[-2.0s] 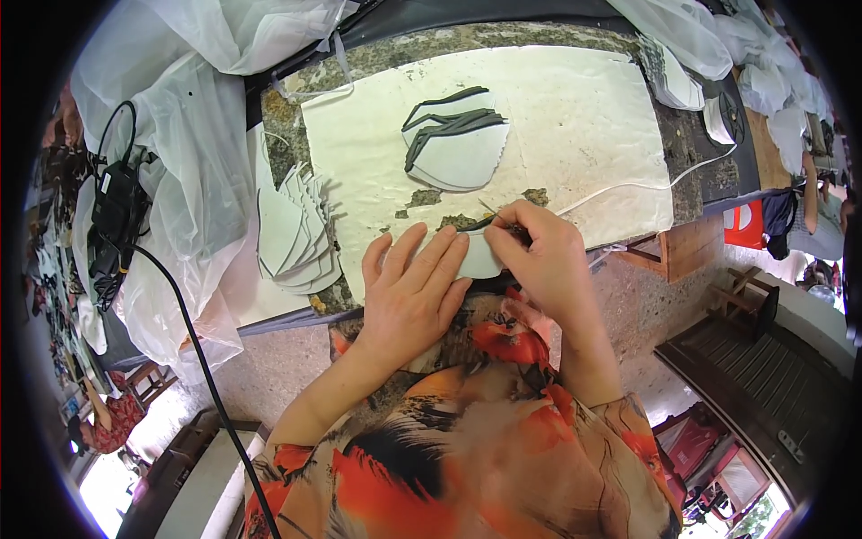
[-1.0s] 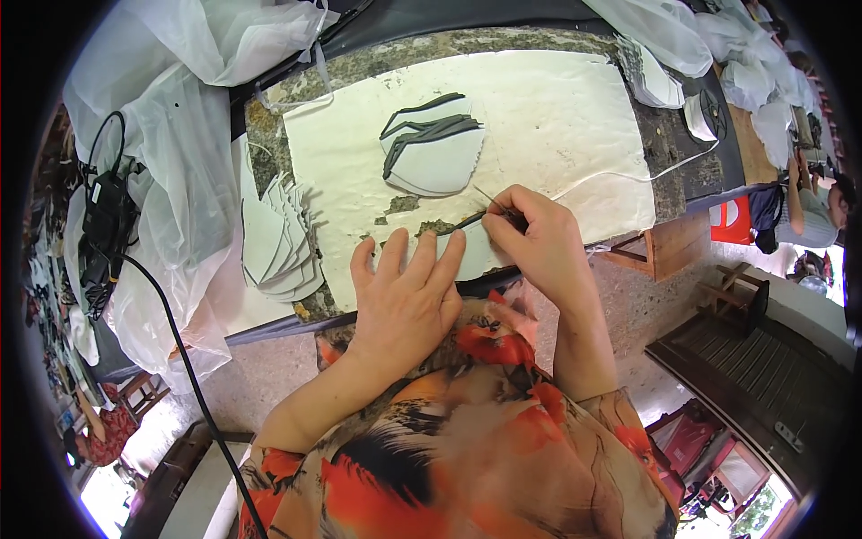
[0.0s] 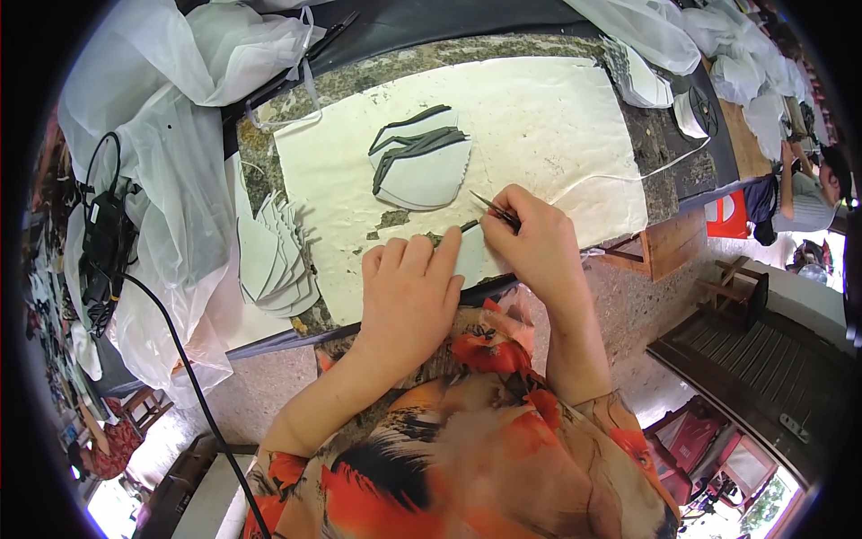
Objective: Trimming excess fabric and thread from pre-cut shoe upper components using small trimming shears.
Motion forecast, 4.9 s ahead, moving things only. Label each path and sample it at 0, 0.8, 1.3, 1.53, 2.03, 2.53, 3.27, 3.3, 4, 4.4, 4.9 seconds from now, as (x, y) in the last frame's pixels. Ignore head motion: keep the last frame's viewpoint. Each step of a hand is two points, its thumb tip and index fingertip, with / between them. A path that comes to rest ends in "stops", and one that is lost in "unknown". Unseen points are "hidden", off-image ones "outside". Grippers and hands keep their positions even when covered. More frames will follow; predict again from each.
small dark trimming snips: (498, 212) (513, 233) (448, 274) (449, 261) (437, 254) (458, 260) (496, 216) (498, 208) (490, 170) (465, 205) (530, 215)
thin white tape strip: (620, 178) (605, 186) (567, 185) (569, 190) (579, 183) (568, 183) (591, 192) (599, 197) (626, 194) (615, 191) (646, 159)
gray shoe piece with black trim: (473, 255) (426, 298) (364, 331) (380, 335) (399, 325) (395, 328) (250, 263) stops
gray shoe piece with black trim: (424, 174) (424, 174) (424, 174) (424, 174) (424, 174) (424, 174) (424, 174) (424, 174) (435, 177) (423, 187) (453, 251)
left hand: (455, 281)/(460, 235) (471, 290)/(456, 236) (412, 285)/(418, 288) (416, 288)/(428, 279) (421, 280)/(431, 265) (432, 290)/(427, 246) (265, 239)/(245, 203) (286, 237)/(265, 199) (415, 203)/(406, 162) (413, 203)/(404, 161) (397, 218)/(394, 177)
right hand: (491, 217)/(499, 214) (490, 254)/(492, 245) (467, 283)/(445, 265) (452, 275)/(438, 255) (445, 254)/(439, 265) (445, 268)/(446, 276) (470, 230)/(459, 234) (472, 222)/(461, 225) (470, 178)/(475, 144) (452, 202)/(460, 184) (503, 217)/(509, 201)

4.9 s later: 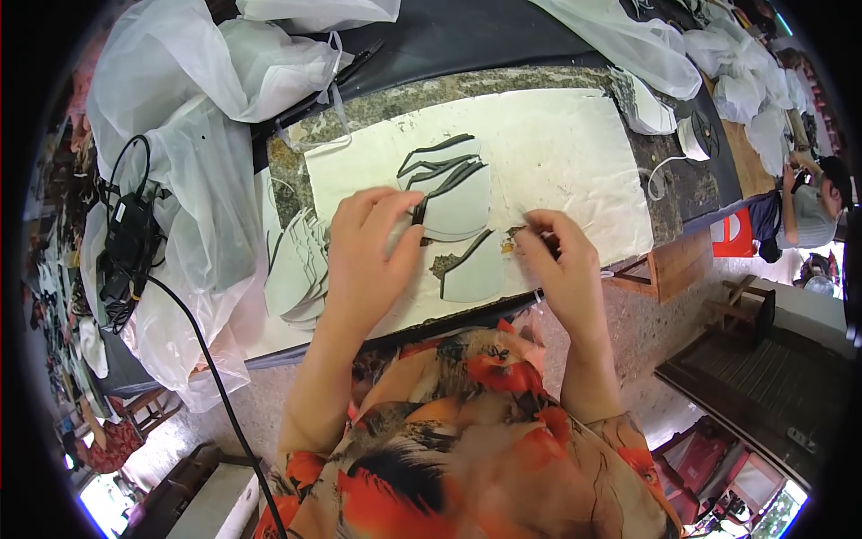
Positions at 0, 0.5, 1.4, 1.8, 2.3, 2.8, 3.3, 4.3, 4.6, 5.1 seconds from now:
small dark trimming snips: (544, 240) (469, 326) (478, 263) (477, 259) (477, 260) (485, 257) (487, 244) (505, 233) (508, 232) (528, 228)
thin white tape strip: (651, 186) (590, 216) (589, 211) (589, 212) (590, 214) (595, 214) (599, 210) (614, 190) (617, 183) (621, 187)
gray shoe piece with black trim: (473, 272) (473, 272) (461, 288) (461, 287) (461, 287) (469, 289) (472, 286) (490, 274) (493, 274) (485, 277)
left hand: (422, 240)/(421, 202) (471, 283)/(481, 274) (451, 331)/(462, 301) (452, 329)/(461, 301) (453, 322)/(458, 301) (461, 320)/(459, 279) (467, 318)/(461, 270) (478, 307)/(474, 264) (482, 304)/(478, 259) (481, 306)/(467, 260)
right hand: (519, 242)/(525, 227) (472, 332)/(463, 315) (466, 270)/(475, 264) (467, 262)/(477, 258) (467, 263)/(477, 259) (473, 262)/(483, 255) (480, 255)/(493, 248) (497, 239)/(506, 227) (503, 237)/(510, 228) (513, 237)/(520, 235)

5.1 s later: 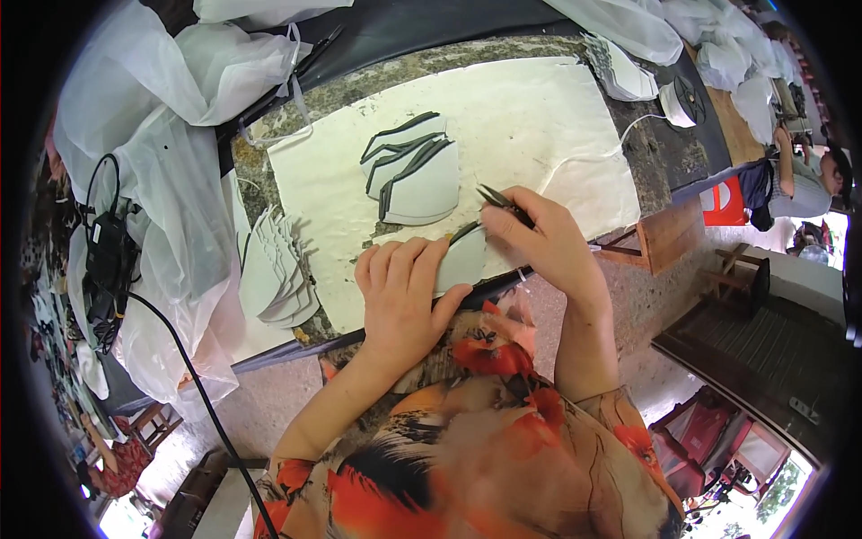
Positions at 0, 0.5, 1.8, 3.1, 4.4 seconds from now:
small dark trimming snips: (506, 205) (489, 223) (506, 222) (455, 249) (442, 250)
thin white tape strip: (603, 156) (595, 164) (591, 164) (575, 168) (574, 161)
gray shoe piece with black trim: (463, 259) (449, 279) (435, 301) (425, 312) (420, 300)
left hand: (462, 290)/(443, 243) (454, 281)/(442, 248) (452, 268)/(450, 268) (423, 269)/(432, 253) (417, 272)/(420, 255)
right hand: (490, 215)/(499, 213) (472, 240)/(478, 244) (482, 241)/(473, 233) (468, 269)/(450, 249) (453, 257)/(446, 251)

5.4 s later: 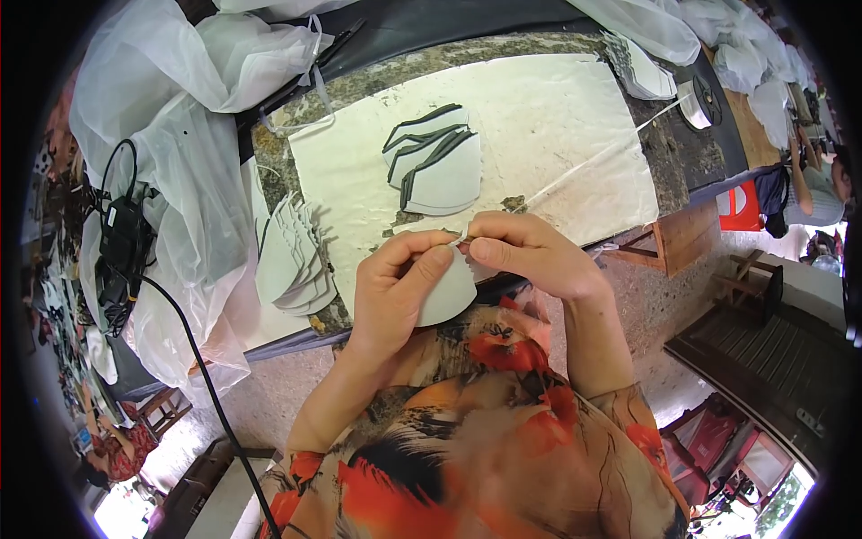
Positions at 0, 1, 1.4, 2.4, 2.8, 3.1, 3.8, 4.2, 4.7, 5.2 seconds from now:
small dark trimming snips: (465, 241) (515, 207) (507, 234) (501, 161) (520, 184) (535, 201) (516, 254) (498, 295) (516, 228) (491, 227)
thin white tape strip: (597, 158) (599, 157) (577, 164) (616, 119) (626, 139) (649, 141) (604, 172) (592, 185) (623, 180) (618, 182)
gray shoe piece with black trim: (446, 290) (461, 275) (413, 276) (284, 248) stops
gray shoe piece with black trim: (446, 175) (446, 175) (446, 175) (460, 174) (464, 200) (456, 221) (456, 221) (456, 221) (475, 246) (474, 254)
right hand: (471, 241)/(473, 261) (480, 226)/(483, 233) (478, 239)/(470, 237) (482, 166)/(484, 140) (497, 194)/(503, 178) (515, 209)/(512, 192) (486, 256)/(486, 241) (466, 311)/(468, 303) (488, 237)/(494, 240) (483, 237)/(488, 232)

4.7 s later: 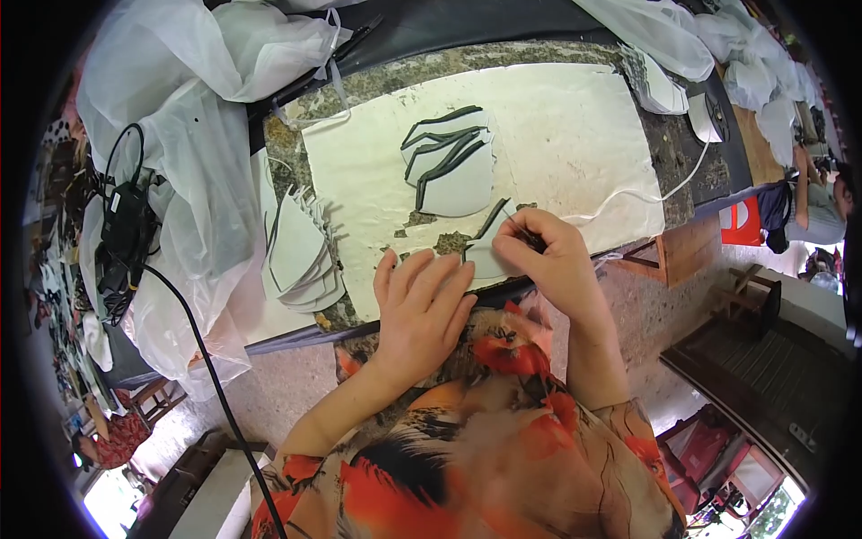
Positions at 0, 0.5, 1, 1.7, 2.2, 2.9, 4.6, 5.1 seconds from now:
small dark trimming snips: (527, 234) (501, 232) (501, 229) (506, 224) (508, 221) (509, 204) (519, 192) (535, 205)
thin white tape strip: (633, 193) (628, 194) (630, 194) (632, 194) (635, 194) (640, 193) (650, 162) (644, 162)
gray shoe piece with black trim: (486, 251) (485, 258) (487, 260) (493, 259) (499, 254) (504, 247) (517, 243) (502, 258)
left hand: (469, 302)/(472, 269) (471, 305)/(480, 276) (471, 299)/(478, 276) (479, 295)/(482, 254) (489, 286)/(486, 244) (492, 276)/(486, 240) (490, 261)/(499, 213) (479, 288)/(464, 239)
right hand: (499, 242)/(504, 246) (493, 242)/(498, 237) (493, 239)/(499, 231) (500, 232)/(505, 224) (501, 227)/(506, 220) (503, 212)/(513, 204) (515, 197)/(522, 189) (518, 218)/(526, 201)

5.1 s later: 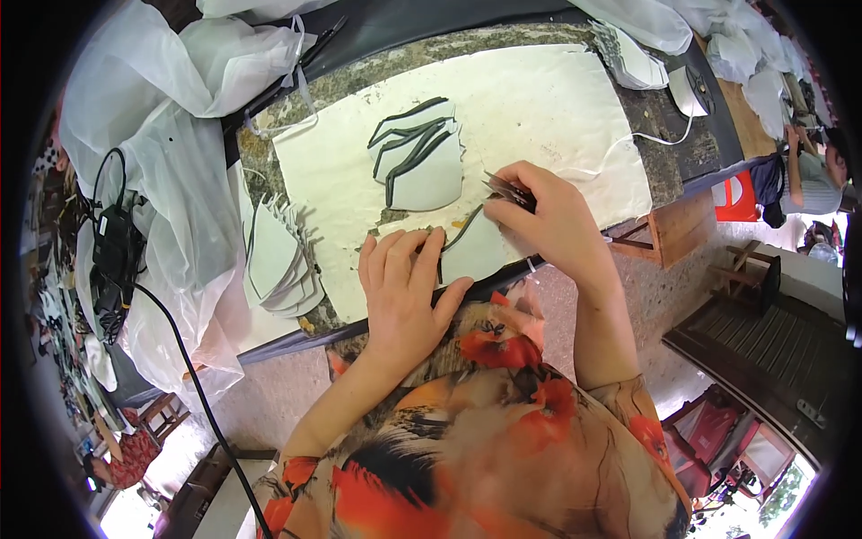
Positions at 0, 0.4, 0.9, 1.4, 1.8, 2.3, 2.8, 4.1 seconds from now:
small dark trimming snips: (512, 193) (524, 227) (513, 229) (466, 237) (452, 238) (439, 232) (480, 210) (480, 257)
thin white tape strip: (624, 139) (615, 146) (602, 156) (580, 150) (577, 148) (576, 149) (627, 103) (590, 150)
gray shoe piece with black trim: (478, 249) (471, 268) (453, 283) (411, 289) (421, 296) (433, 291) (388, 296) (271, 265)
left hand: (460, 282)/(440, 233) (456, 288)/(442, 269) (444, 268)/(445, 265) (420, 248)/(428, 242) (420, 262)/(429, 242) (428, 256)/(437, 237) (372, 272)/(377, 250) (423, 204)/(413, 172)
right hand: (494, 207)/(503, 189) (498, 245)/(500, 237) (479, 258)/(482, 254) (487, 249)/(460, 228) (459, 245)/(446, 229) (452, 234)/(456, 249) (474, 224)/(450, 222) (451, 255)/(453, 246)

